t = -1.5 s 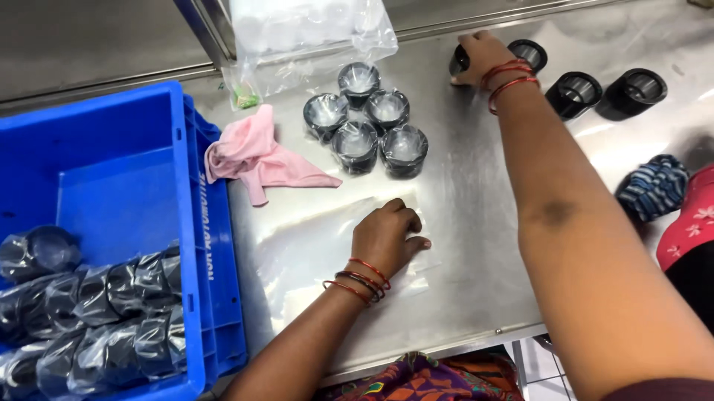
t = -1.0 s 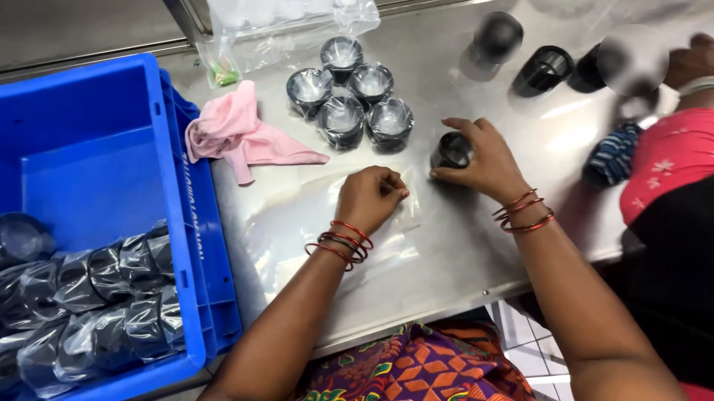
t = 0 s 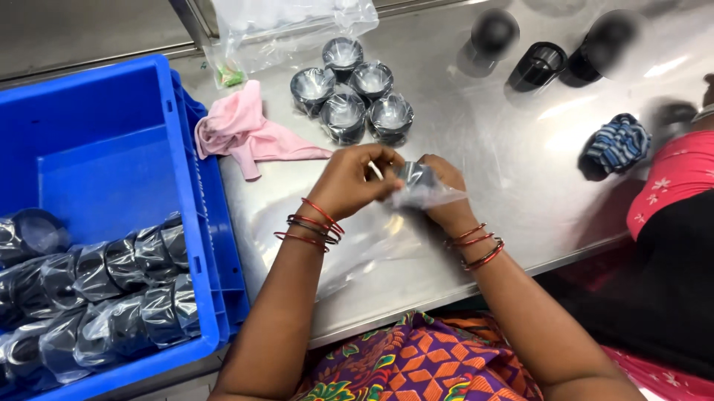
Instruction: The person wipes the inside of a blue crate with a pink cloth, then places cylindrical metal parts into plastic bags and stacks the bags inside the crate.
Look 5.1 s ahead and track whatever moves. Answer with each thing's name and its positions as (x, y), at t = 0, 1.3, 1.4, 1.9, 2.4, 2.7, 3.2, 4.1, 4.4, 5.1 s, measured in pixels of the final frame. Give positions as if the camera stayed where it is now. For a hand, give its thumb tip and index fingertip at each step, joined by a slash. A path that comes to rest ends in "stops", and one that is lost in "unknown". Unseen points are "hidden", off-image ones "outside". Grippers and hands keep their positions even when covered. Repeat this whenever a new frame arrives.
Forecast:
black cylindrical part: (415, 178) (409, 62) stops
black cylindrical part: (538, 66) (527, 57) (519, 59) (480, 133) (463, 187) (423, 198) (415, 186) (432, 97) stops
black cylindrical part: (591, 58) (591, 58) (591, 58) (591, 58) (591, 58) (591, 58) (591, 58) (541, 55) (532, 88) (446, 201)
clear plastic bag: (426, 192) (423, 93) (423, 93) (423, 93) (423, 93) (423, 93) (423, 93) hidden hidden hidden
clear plastic bag: hidden hidden hidden (431, 184) (437, 183) (434, 203) (415, 192) (433, 98) stops
left hand: (401, 184)/(400, 159) (438, 210)/(440, 202) (439, 210)/(438, 201) (435, 189)/(432, 184) (442, 181)/(442, 173) (427, 160)/(425, 153) (403, 189)/(401, 173) (407, 207)/(401, 202) (407, 178)/(407, 180) (421, 165)/(421, 161)
right hand: (405, 184)/(418, 176) (508, 72)/(553, 30) (507, 67)/(550, 17) (464, 158)/(482, 116) (457, 183)/(449, 170) (412, 215)/(413, 187) (418, 207)/(416, 187) (513, 64)/(565, 23) (508, 111)/(548, 78) (436, 208)/(430, 169)

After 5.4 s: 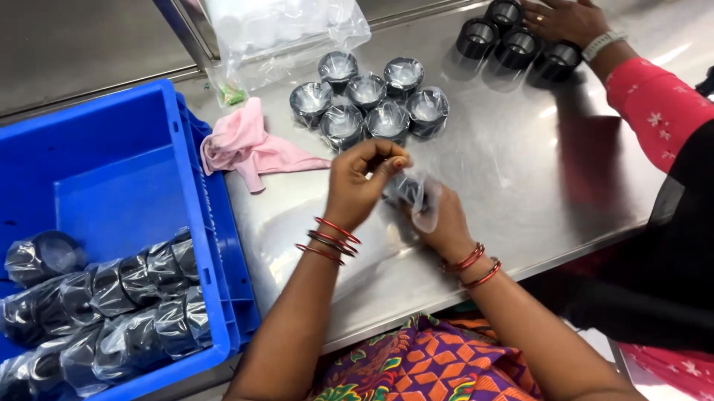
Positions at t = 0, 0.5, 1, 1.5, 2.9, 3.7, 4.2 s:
black cylindrical part: (411, 192) (405, 197) (422, 157) (387, 89) stops
black cylindrical part: (557, 61) (557, 61) (557, 61) (486, 129) (399, 190) (431, 188) (415, 131)
left hand: (401, 162)/(402, 157) (393, 198)/(392, 181) (393, 208)/(387, 192) (399, 199)/(395, 199) (388, 196)/(390, 178) (384, 144)/(378, 109) (398, 150)/(399, 144)
right hand: (404, 206)/(409, 189) (407, 217)/(408, 191) (436, 176)/(433, 153) (475, 152)/(490, 110) (403, 210)/(408, 176) (420, 214)/(448, 152) (403, 156)/(430, 98)

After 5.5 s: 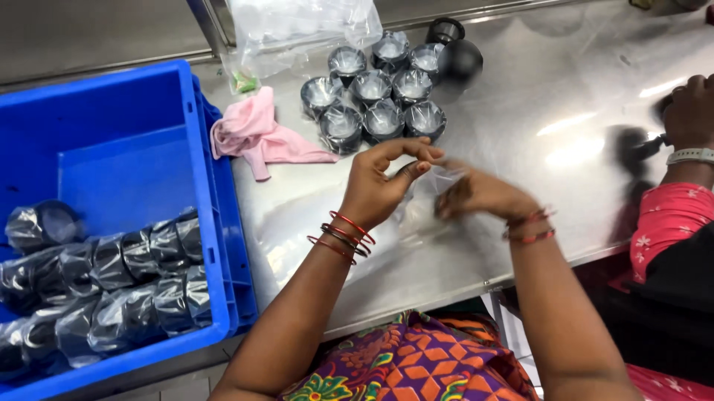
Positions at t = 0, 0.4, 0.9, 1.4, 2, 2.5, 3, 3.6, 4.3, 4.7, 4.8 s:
black cylindrical part: (448, 203) (417, 190) (412, 187) (417, 146) (421, 155) stops
black cylindrical part: (460, 61) (460, 61) (460, 61) (460, 61) (465, 79) (462, 205) (427, 216) (407, 200) (486, 140) (467, 116) (467, 116)
black cylindrical part: (445, 32) (445, 32) (445, 32) (445, 32) (445, 32) (445, 32) (445, 32) (445, 32) (445, 32) (445, 32) (428, 21)
left hand: (427, 167)/(427, 164) (418, 201)/(406, 159) (399, 198)/(397, 182) (403, 204)/(397, 196) (407, 216)/(404, 212) (413, 218)/(409, 212) (420, 194)/(414, 187) (398, 213)/(392, 193) (412, 214)/(403, 204) (413, 219)/(407, 212) (414, 218)/(407, 213)
right hand: (438, 205)/(429, 175) (410, 197)/(424, 184) (419, 198)/(415, 187) (438, 156)/(434, 121) (454, 108)/(481, 71) (455, 219)/(446, 177) (422, 242)/(412, 189) (414, 221)/(409, 193) (487, 164)/(492, 133) (463, 44)/(453, 6) (448, 48)/(429, 16)

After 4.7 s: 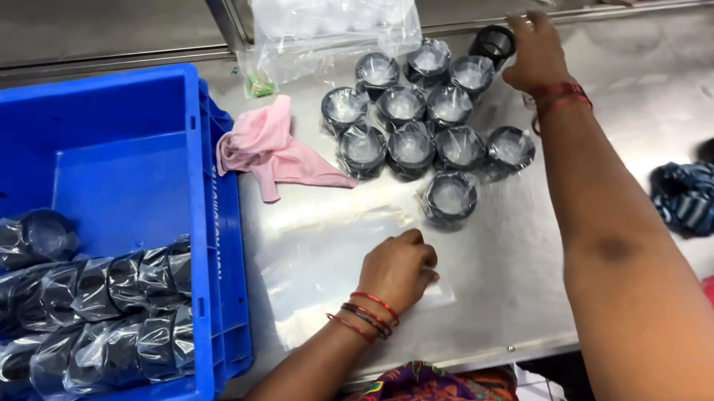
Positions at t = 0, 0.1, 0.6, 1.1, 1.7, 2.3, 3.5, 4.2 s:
black cylindrical part: (450, 198) (450, 198) (450, 198) (450, 198) (450, 198) (450, 198) (443, 199) (471, 251)
black cylindrical part: (492, 46) (480, 48) (566, 148) (520, 314) (461, 337) (405, 322) hidden hidden
left hand: (434, 276)/(429, 268) (435, 276)/(428, 268) (435, 263)/(433, 265) (431, 273)/(427, 268) (462, 276)/(456, 270) (405, 274)/(404, 252) (389, 178)/(367, 143) (387, 172)/(343, 128)
right hand: (512, 68)/(507, 23) (493, 68)/(476, 30) (552, 151)/(583, 114) (501, 280)/(496, 233) (439, 323)/(444, 247) (425, 297)/(423, 259) (425, 224)/(461, 175) (456, 276)/(480, 223)

